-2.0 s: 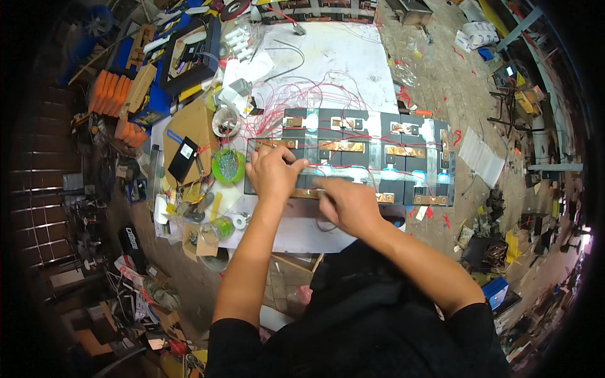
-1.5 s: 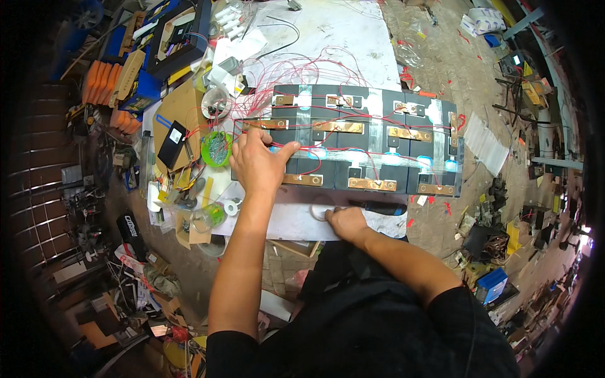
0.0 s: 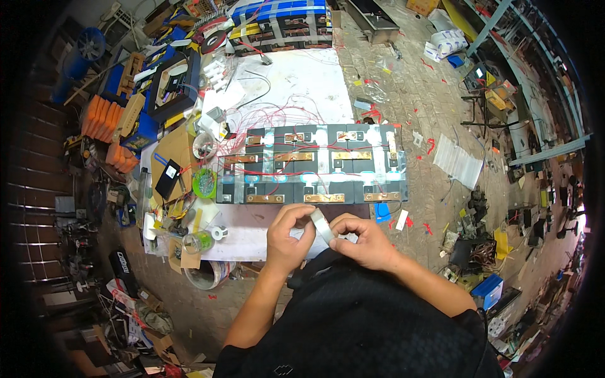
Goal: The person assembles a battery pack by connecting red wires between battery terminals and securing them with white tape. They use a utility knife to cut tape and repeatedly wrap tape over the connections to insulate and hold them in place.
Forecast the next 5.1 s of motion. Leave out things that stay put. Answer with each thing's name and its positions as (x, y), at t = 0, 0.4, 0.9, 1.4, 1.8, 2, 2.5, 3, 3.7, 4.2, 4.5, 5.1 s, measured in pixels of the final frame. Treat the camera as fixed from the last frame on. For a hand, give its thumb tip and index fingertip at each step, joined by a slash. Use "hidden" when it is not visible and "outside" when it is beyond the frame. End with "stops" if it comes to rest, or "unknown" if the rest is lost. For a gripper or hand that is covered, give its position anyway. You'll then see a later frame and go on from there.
roll of white tape: (321, 227) (333, 235) (339, 235) (345, 233) (345, 231) (346, 235) (345, 264) (343, 268) (340, 267) (343, 247) (340, 236) (364, 230)
left hand: (313, 224)/(312, 211) (325, 241)/(326, 227) (329, 243)/(329, 236) (329, 239)/(329, 228) (325, 239)/(326, 230) (324, 239)/(326, 231) (333, 273)/(335, 266) (331, 274)/(330, 269) (324, 265)/(321, 262) (305, 254)/(302, 249) (332, 247)/(321, 238) (306, 240)/(312, 247)
right hand: (330, 242)/(330, 236) (337, 239)/(334, 240) (344, 244)/(343, 243) (344, 250)/(344, 244) (344, 253)/(344, 245) (345, 251)/(343, 245) (352, 264)/(348, 267) (348, 261)/(346, 267) (341, 258)/(344, 264) (348, 242)/(348, 248) (341, 245)/(343, 241) (382, 214)/(383, 229)

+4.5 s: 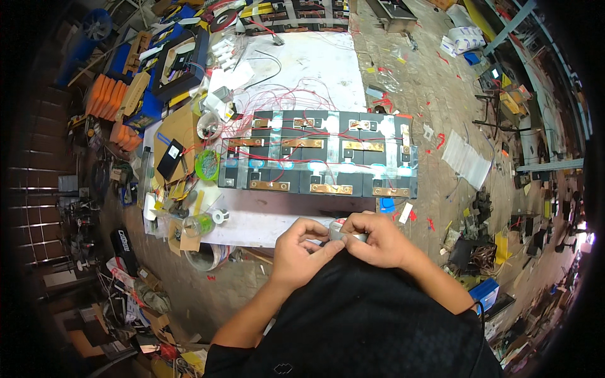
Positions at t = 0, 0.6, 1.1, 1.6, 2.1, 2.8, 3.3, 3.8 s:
roll of white tape: (345, 232) (371, 228) (335, 224) (300, 214) (299, 210) (300, 223) (309, 218) (301, 215)
blue and black utility knife: (340, 215) (350, 216) (354, 216) (347, 227) (322, 231) (325, 237) (326, 236) (323, 231)
left hand: (336, 242)/(325, 232) (310, 233)/(316, 241) (291, 244)/(296, 247) (277, 237)/(282, 238) (277, 235)/(282, 233) (287, 244)/(292, 244) (291, 244)/(297, 242) (294, 241)/(296, 239)
right hand: (346, 241)/(348, 237) (392, 213)/(390, 227) (351, 233)/(353, 217) (355, 239)/(359, 222) (333, 243)/(337, 225) (336, 249)/(340, 230) (336, 247)/(340, 229) (334, 243)/(338, 225)

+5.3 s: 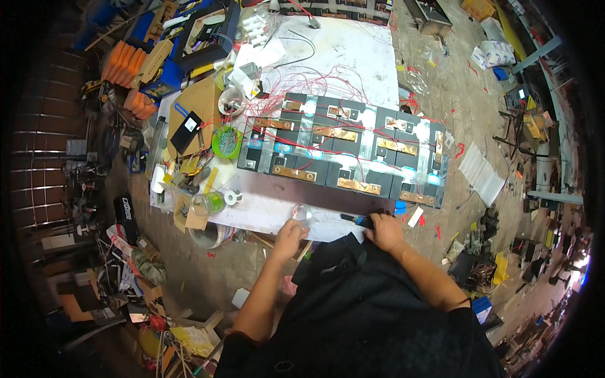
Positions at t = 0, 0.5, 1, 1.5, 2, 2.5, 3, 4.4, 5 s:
roll of white tape: (302, 214) (319, 220) (320, 222) stops
cut strip of tape: hidden (312, 223) (318, 222) (317, 211) (325, 183) (308, 176) stops
left hand: (296, 226)/(302, 228) (306, 222)/(313, 223) (310, 220)/(329, 223) (304, 210)/(316, 221) (298, 150)/(296, 144) (299, 153)/(298, 149) (300, 152)/(293, 152) stops
right hand: (368, 231)/(372, 216) (344, 225)/(333, 203) (328, 227)/(322, 218) (329, 213)/(329, 207) (332, 190)/(335, 187) (313, 179)/(316, 176) (314, 178)/(317, 175) stops

